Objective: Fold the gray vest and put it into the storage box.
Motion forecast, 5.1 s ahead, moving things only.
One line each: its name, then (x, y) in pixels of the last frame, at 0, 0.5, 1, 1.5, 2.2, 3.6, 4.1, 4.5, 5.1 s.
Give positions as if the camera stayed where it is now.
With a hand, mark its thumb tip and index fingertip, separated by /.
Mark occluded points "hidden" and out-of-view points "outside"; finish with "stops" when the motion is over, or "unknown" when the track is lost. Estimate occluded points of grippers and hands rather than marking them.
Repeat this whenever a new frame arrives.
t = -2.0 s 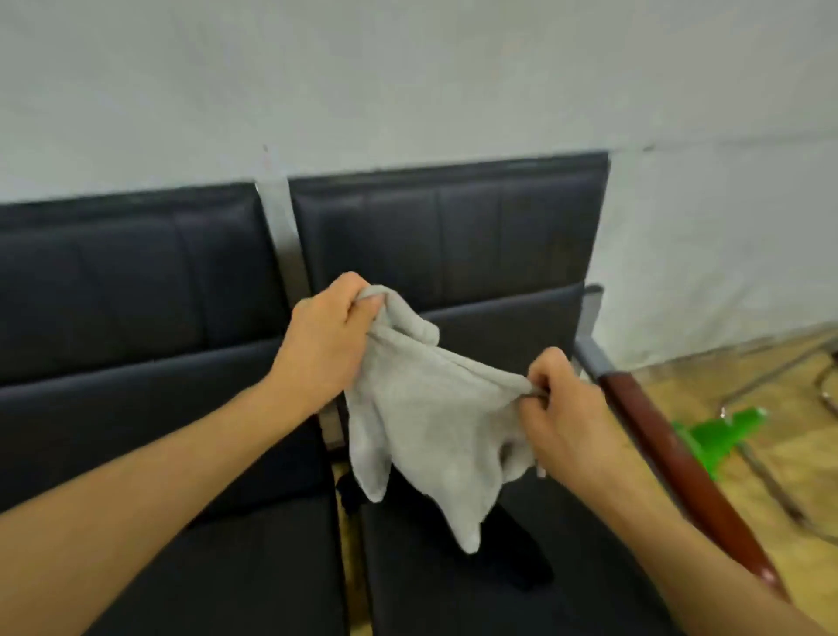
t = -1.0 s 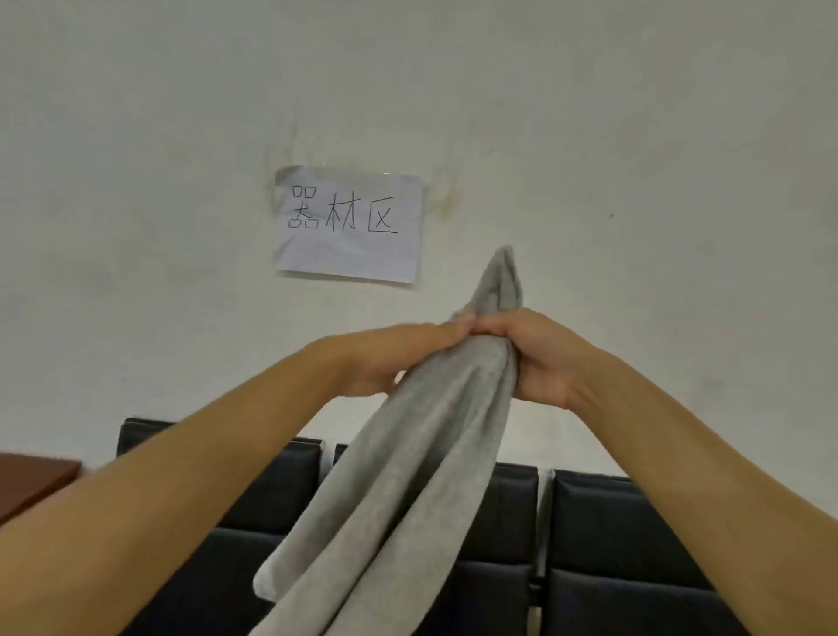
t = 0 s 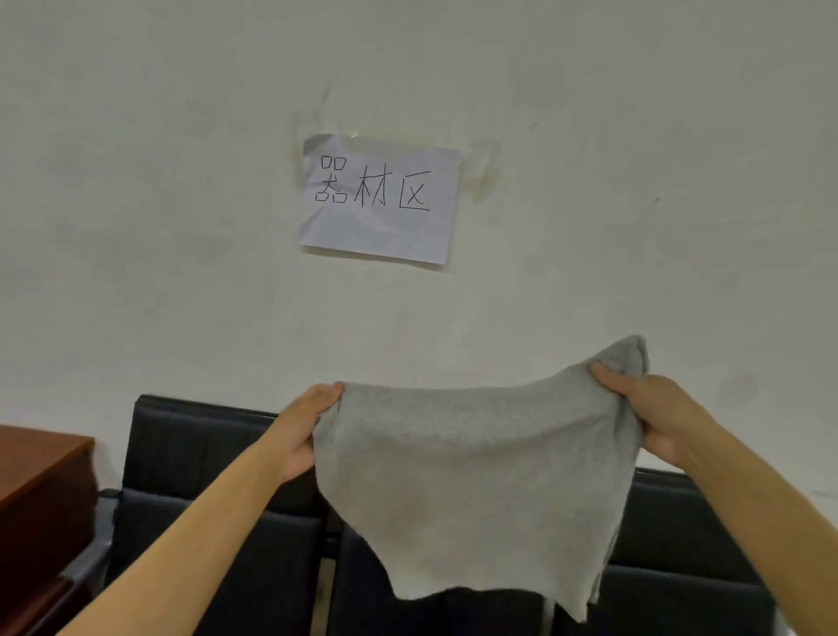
gray vest: (478, 485) (459, 511) (442, 501) (467, 513) (456, 479) (460, 476) (451, 493) (452, 478) (454, 545)
left hand: (342, 384)/(351, 393) (407, 379)/(414, 386) (451, 386)/(458, 356) (424, 358)/(441, 367) (351, 358)/(348, 354) (320, 356)/(332, 349) (322, 334)/(331, 332) (317, 341)/(322, 337) (370, 365)/(390, 353)
right hand: (584, 362)/(598, 382) (524, 408)/(504, 396) (435, 391)/(467, 399) (439, 390)/(460, 402) (575, 394)/(569, 374) (608, 382)/(604, 396) (602, 396)/(595, 381) (624, 410)/(614, 400) (588, 436)/(579, 428)

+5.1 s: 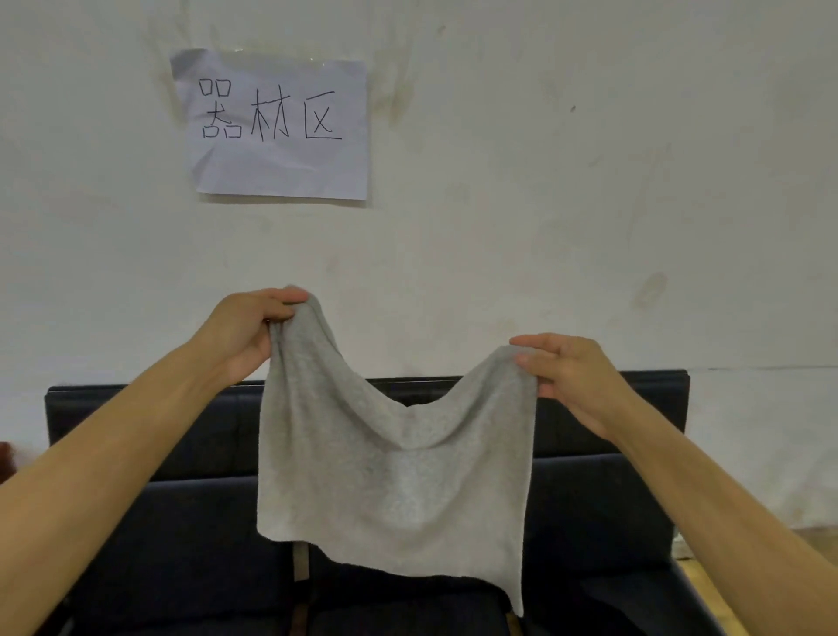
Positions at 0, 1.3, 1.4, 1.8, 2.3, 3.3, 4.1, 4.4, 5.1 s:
gray vest: (399, 472) (462, 602) (448, 614) (443, 569) (431, 541) (415, 494) outside outside outside
left hand: (292, 315)/(312, 299) (278, 435)/(299, 420) (265, 432)/(279, 415) (239, 426)/(248, 413) (273, 455)/(277, 422) (325, 457)/(325, 458) outside outside outside
right hand: (514, 351)/(506, 345) (647, 504)/(628, 496) (641, 483)/(627, 477) (618, 440)/(622, 417) (578, 476)/(569, 451) (517, 466)/(516, 467) outside outside outside

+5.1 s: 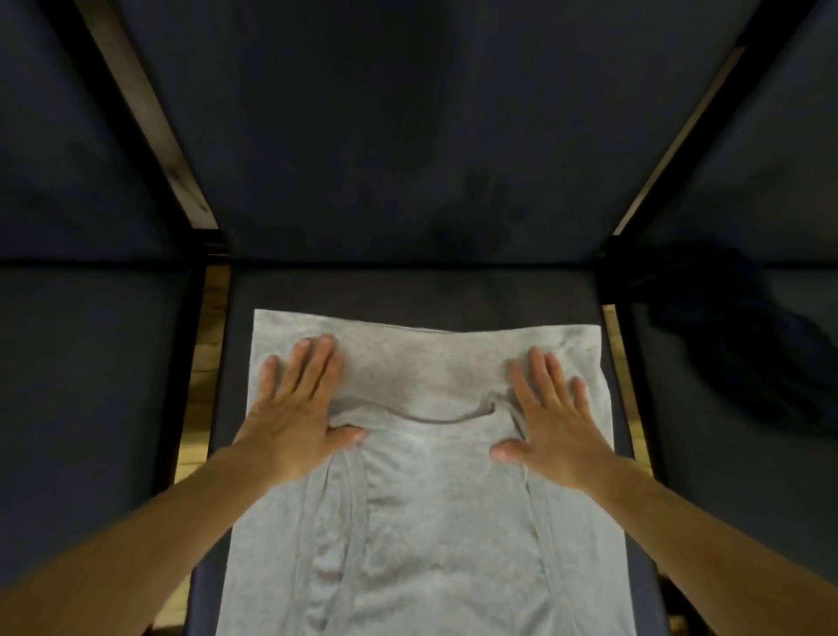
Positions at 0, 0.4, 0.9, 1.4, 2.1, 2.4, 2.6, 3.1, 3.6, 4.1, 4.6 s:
gray vest: (426, 492) (430, 452) (439, 476) (450, 618) (444, 597) (447, 597) (446, 602) (419, 549) (414, 547) (406, 561) hidden
left hand: (369, 429)/(336, 343) (304, 330)/(318, 285) (296, 332)/(298, 312) (247, 522)/(242, 533) outside outside outside/(402, 576) (361, 538)/(327, 458) (369, 530)/(344, 523) (344, 527)/(336, 514) unknown
right hand: (488, 447)/(521, 355) (547, 329)/(526, 291) (577, 349)/(586, 342) (643, 540)/(627, 552) outside outside (559, 567)/(519, 530) (483, 513)/(495, 487) (465, 512)/(487, 511) (473, 506)/(480, 487) unknown

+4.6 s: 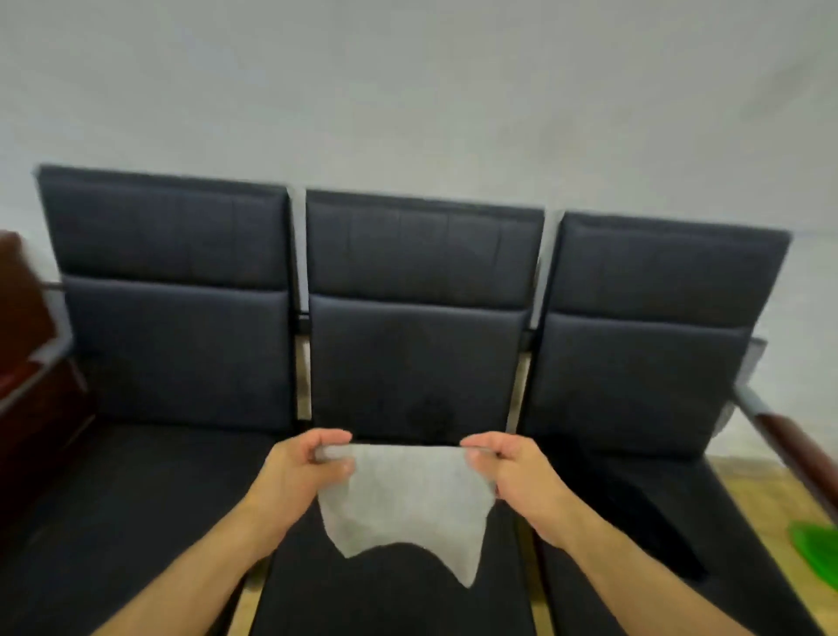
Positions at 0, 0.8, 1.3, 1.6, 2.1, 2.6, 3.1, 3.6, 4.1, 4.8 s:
gray vest: (406, 498) outside hidden hidden hidden hidden hidden hidden hidden outside

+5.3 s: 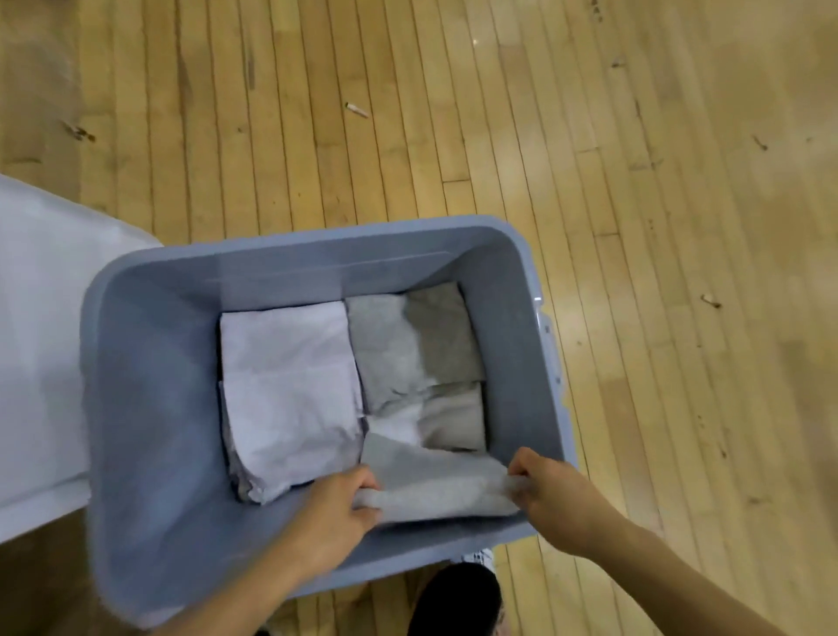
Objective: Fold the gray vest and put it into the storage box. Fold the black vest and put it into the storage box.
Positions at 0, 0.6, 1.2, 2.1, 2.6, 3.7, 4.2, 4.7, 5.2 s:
gray vest: (436, 483) (416, 408) (368, 396) hidden hidden hidden hidden hidden hidden
left hand: (379, 506)/(380, 503) (399, 381)/(404, 349) (330, 391)/(294, 336) unknown
right hand: (520, 481)/(518, 481) (429, 374)/(422, 333) (348, 369)/(368, 284) unknown

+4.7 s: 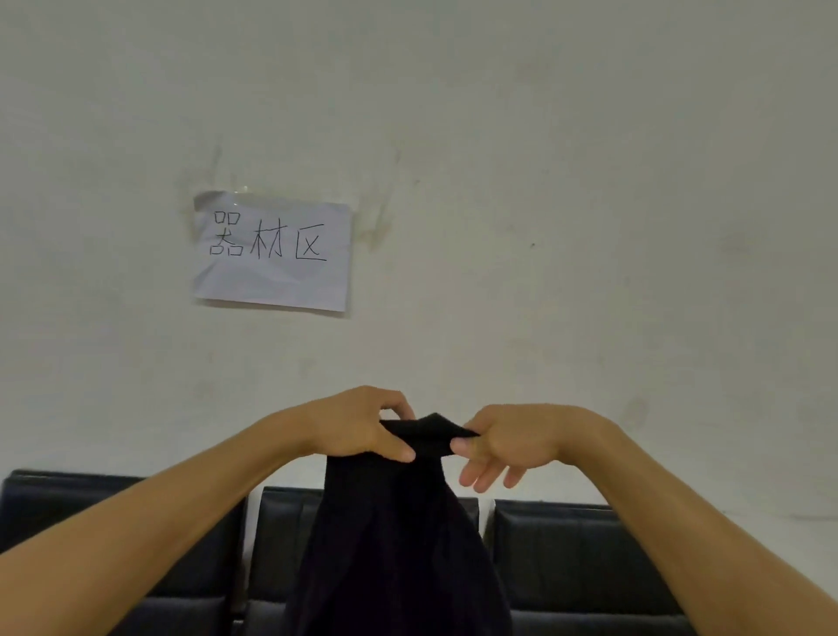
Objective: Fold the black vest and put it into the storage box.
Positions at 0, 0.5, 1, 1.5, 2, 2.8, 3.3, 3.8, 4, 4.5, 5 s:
black vest: (393, 538) (364, 494) (381, 492) (394, 498) (400, 512) (477, 518) (412, 531) (392, 517) (394, 541) (519, 536) (510, 542)
left hand: (416, 455)/(414, 436) (427, 401)/(415, 399) (391, 427)/(402, 429) (339, 370)/(371, 368) (378, 435)/(366, 408) (487, 550)/(499, 460) (404, 402)/(436, 424) (333, 363)/(356, 375) (276, 384)/(294, 410) (433, 574)/(436, 540) (457, 583)/(476, 574)
right hand: (448, 441)/(446, 453) (463, 352)/(469, 370) (486, 322)/(468, 340) (471, 422)/(458, 430) (484, 362)/(475, 376) (483, 393)/(473, 376) (475, 434)/(475, 467) (475, 499)/(455, 509) (493, 464)/(474, 472) (480, 413)/(467, 419) (534, 407)/(513, 415)

